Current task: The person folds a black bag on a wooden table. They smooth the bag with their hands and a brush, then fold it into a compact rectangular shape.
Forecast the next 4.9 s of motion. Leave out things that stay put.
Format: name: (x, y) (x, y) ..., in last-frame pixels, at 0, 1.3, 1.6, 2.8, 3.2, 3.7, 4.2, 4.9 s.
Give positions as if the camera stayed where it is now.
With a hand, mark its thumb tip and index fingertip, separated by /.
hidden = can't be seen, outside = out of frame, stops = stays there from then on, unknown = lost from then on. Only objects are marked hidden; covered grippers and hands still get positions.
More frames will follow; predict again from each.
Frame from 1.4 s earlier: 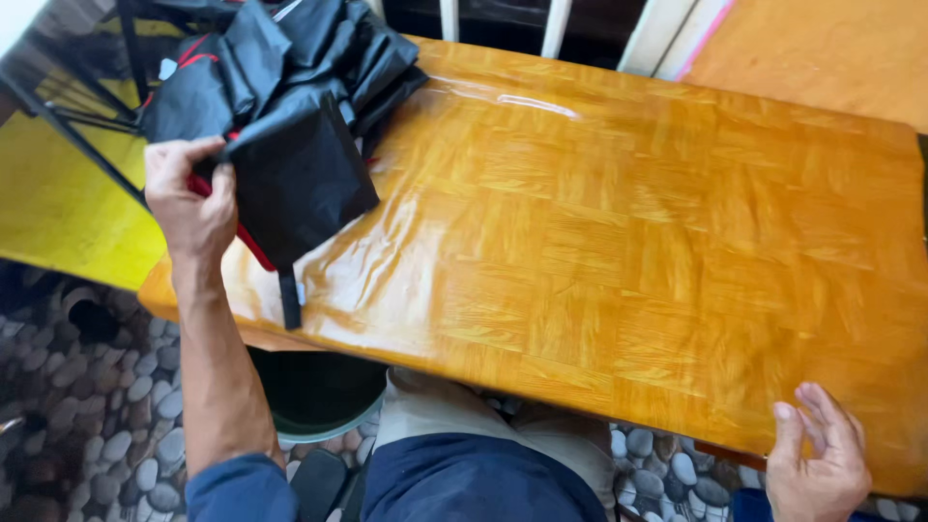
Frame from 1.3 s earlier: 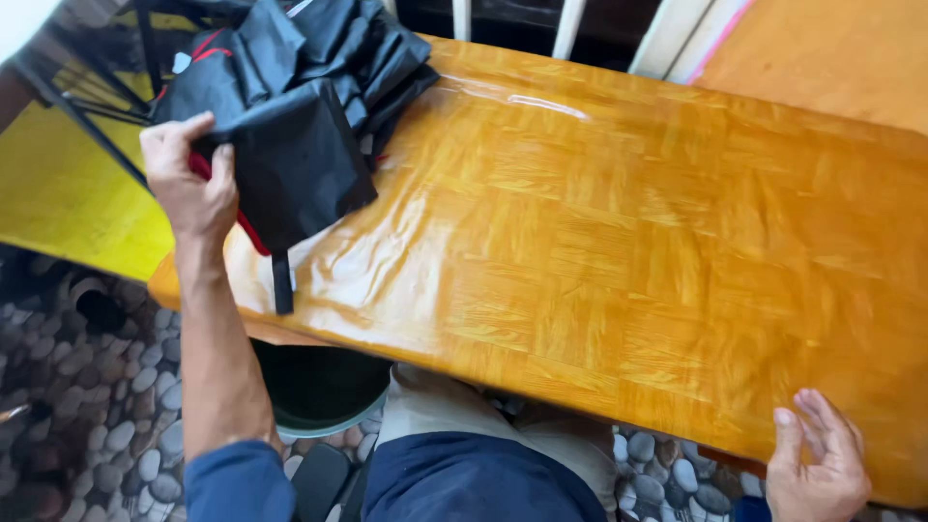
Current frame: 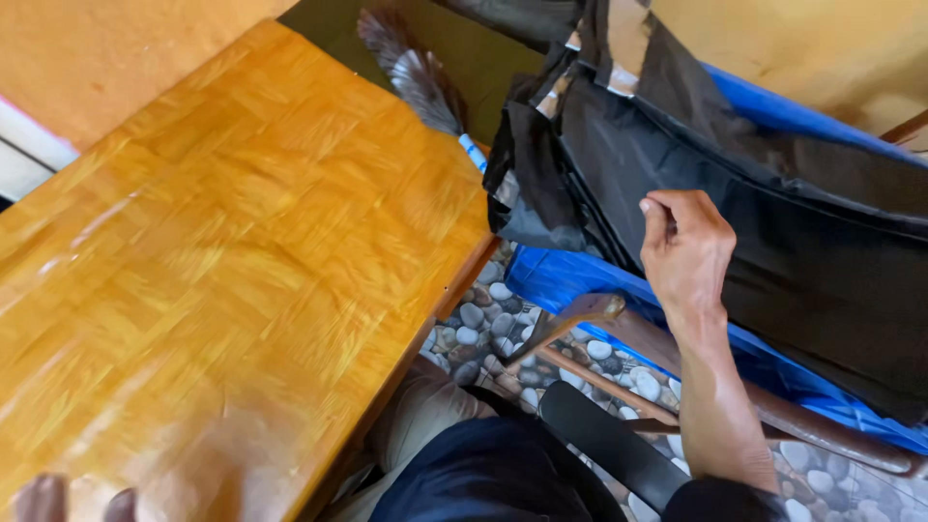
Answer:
long black bag with reflective stripe: (776, 181) (678, 123) (569, 150) (292, 317) (280, 266) (236, 285) (210, 289) (247, 273)
left hand: (161, 462)/(90, 449) (429, 312)/(416, 276) (494, 295)/(466, 251) (198, 286)/(181, 279) (34, 502)/(180, 425) (93, 489)/(49, 492) outside/(99, 505) (51, 483)/outside
right hand: (652, 201)/(647, 206) (661, 133)/(646, 91) (475, 178)/(466, 135) (338, 241)/(348, 228) (357, 185)/(376, 176) (294, 284)/(298, 283) (182, 351)/(192, 312) (345, 226)/(355, 184)

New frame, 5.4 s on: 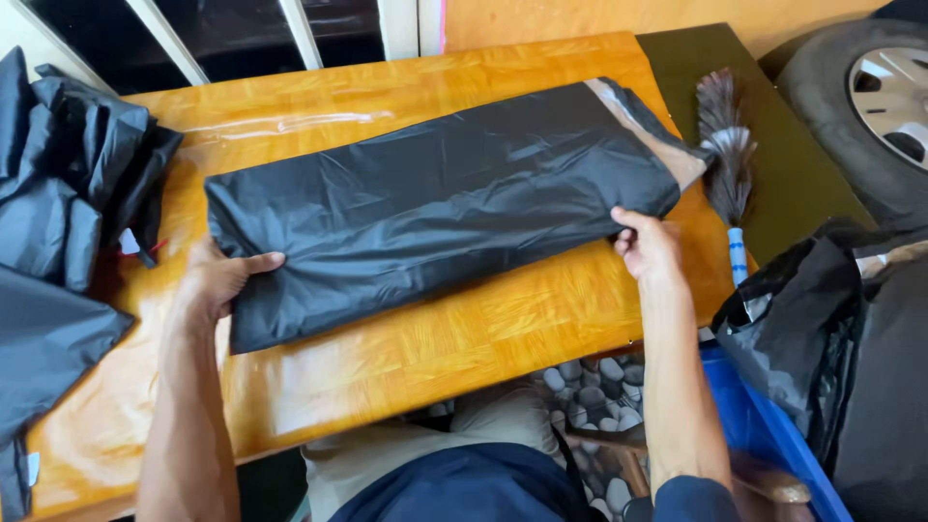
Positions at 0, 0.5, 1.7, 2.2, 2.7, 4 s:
long black bag with reflective stripe: (442, 210) (423, 218) stops
blue plastic crate: (790, 442) (790, 442) outside outside (812, 421) (812, 421)
left hand: (282, 258)/(259, 232) (266, 256)/(233, 234) (247, 262)/(256, 268) (262, 265)/(197, 248) (257, 260)/(206, 278) (266, 261)/(217, 247)
right hand: (612, 212)/(632, 214) (717, 247)/(734, 232) (763, 393)/(753, 348) (783, 348)/(777, 332) (784, 446)/(851, 493) outside

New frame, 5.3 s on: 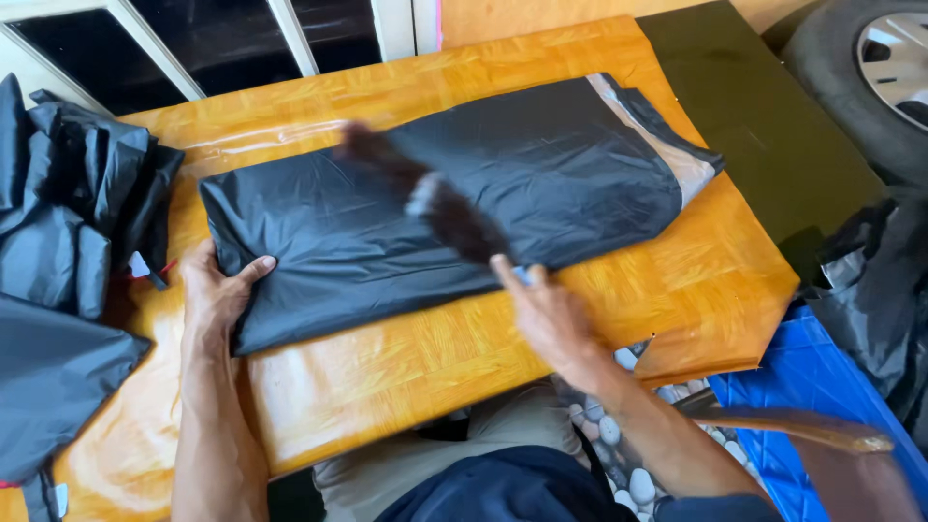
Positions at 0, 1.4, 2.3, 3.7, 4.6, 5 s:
long black bag with reflective stripe: (457, 210) (457, 210) (457, 210) (461, 223) (417, 176) (435, 179)
feather duster with blue handle: (435, 206) (591, 152) (751, 156) (747, 172) stops
left hand: (279, 257)/(248, 241) (255, 256)/(246, 250) (364, 253)/(325, 198) (283, 212)/(256, 157) (244, 170)/(209, 146) (284, 285)/(282, 302)
right hand: (537, 307)/(506, 264) (628, 288)/(613, 251) (722, 167)/(728, 154) (539, 175)/(530, 125) (531, 95)/(533, 75) (573, 201)/(558, 188)

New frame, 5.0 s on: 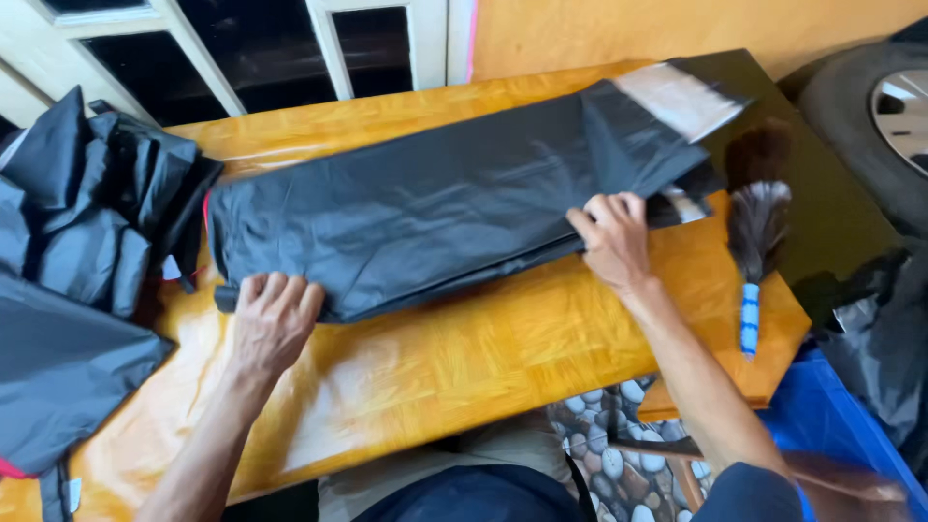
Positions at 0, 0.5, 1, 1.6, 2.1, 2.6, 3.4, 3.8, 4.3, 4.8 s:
long black bag with reflective stripe: (457, 203) (435, 238) (435, 238) (435, 238) (435, 238) (435, 238) (435, 238) (431, 236) (454, 226) (437, 216)
feather duster with blue handle: (757, 218) (768, 206) (702, 128) (573, 154) (357, 286) (304, 339) (690, 198) (646, 226) (419, 266) (707, 226)
left hand: (306, 296)/(304, 312) (366, 329)/(355, 285) (368, 329)/(368, 309) (358, 335)/(356, 316) (357, 368)/(335, 336) (340, 366)/(312, 330) (347, 329)/(357, 306) (294, 162)/(314, 134) (277, 146)/(331, 116) (257, 147)/(303, 112)
right hand: (586, 230)/(573, 217) (728, 274)/(754, 266) (657, 263)/(670, 229) (635, 268)/(619, 226) (472, 352)/(447, 318) (446, 366)/(410, 345) (710, 302)/(723, 273) (669, 367)/(679, 334) (535, 349)/(500, 317) (708, 308)/(709, 292)

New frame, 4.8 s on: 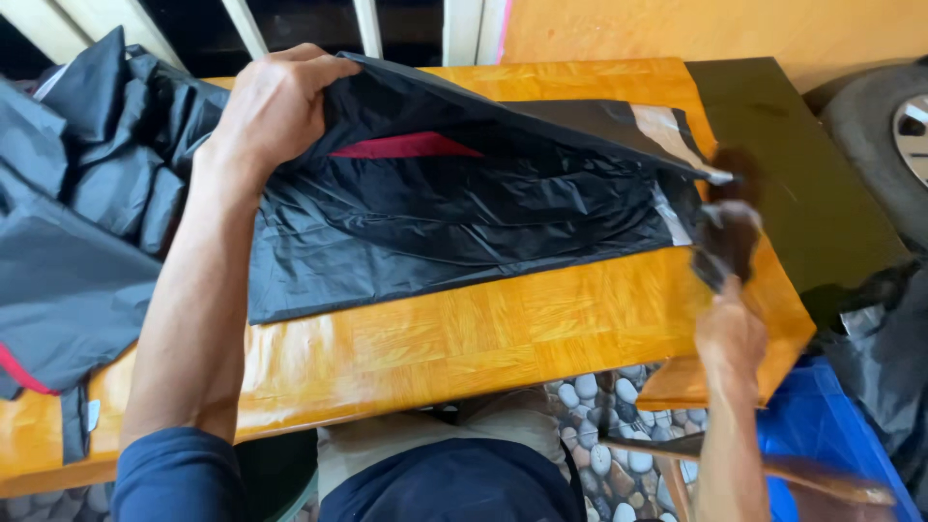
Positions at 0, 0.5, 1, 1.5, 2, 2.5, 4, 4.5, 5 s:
long black bag with reflective stripe: (471, 181) (472, 195) (457, 201) (468, 189) (477, 199) (466, 208) (456, 213) stops
feather duster with blue handle: (728, 225) (481, 282) (328, 376) (494, 189) (685, 238) (724, 167) (755, 186) (748, 203) hidden
left hand: (310, 92)/(357, 63) (319, 76)/(371, 55) (320, 90)/(370, 70) (327, 80)/(366, 57) (326, 96)/(378, 69) (377, 281)/(396, 276) (371, 295)/(374, 285) (344, 299)/(354, 293) (244, 276)/(194, 262)
right hand: (719, 306)/(721, 291) (579, 369)/(575, 347) (456, 389)/(432, 366) (556, 255)/(553, 239) (710, 291)/(709, 291) (736, 282)/(741, 256) (758, 283)/(768, 254) (752, 291)/(764, 289) (534, 292)/(526, 273)

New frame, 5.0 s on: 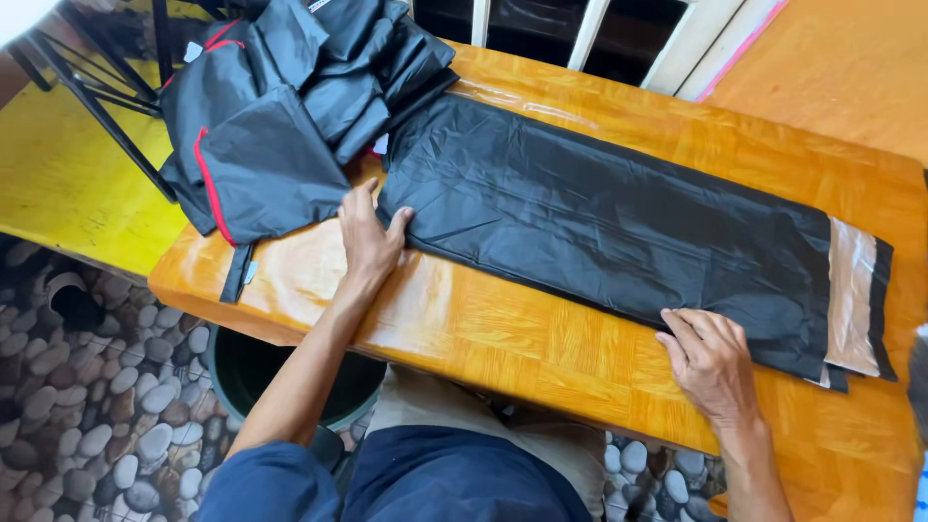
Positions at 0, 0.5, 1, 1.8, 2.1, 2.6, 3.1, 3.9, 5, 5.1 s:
long black bag with reflective stripe: (624, 232) (632, 252) (639, 250) (638, 256) (630, 250) (623, 257) (623, 250) stops
left hand: (406, 211)/(375, 182) (433, 238)/(417, 210) (430, 172)/(429, 167) (467, 187)/(448, 169) (426, 193)/(423, 175) (408, 203)/(412, 190) (419, 191)/(409, 184) (411, 221)/(405, 197) (415, 236)/(391, 204) (414, 233)/(394, 200)
right hand: (662, 336)/(663, 314) (697, 356)/(690, 349) (521, 305)/(540, 273) (538, 301)/(540, 296) (539, 301)/(542, 297) (545, 296)/(546, 296) (550, 292)/(549, 295) (542, 300)/(544, 301) (532, 314)/(542, 302) (532, 314)/(543, 300)

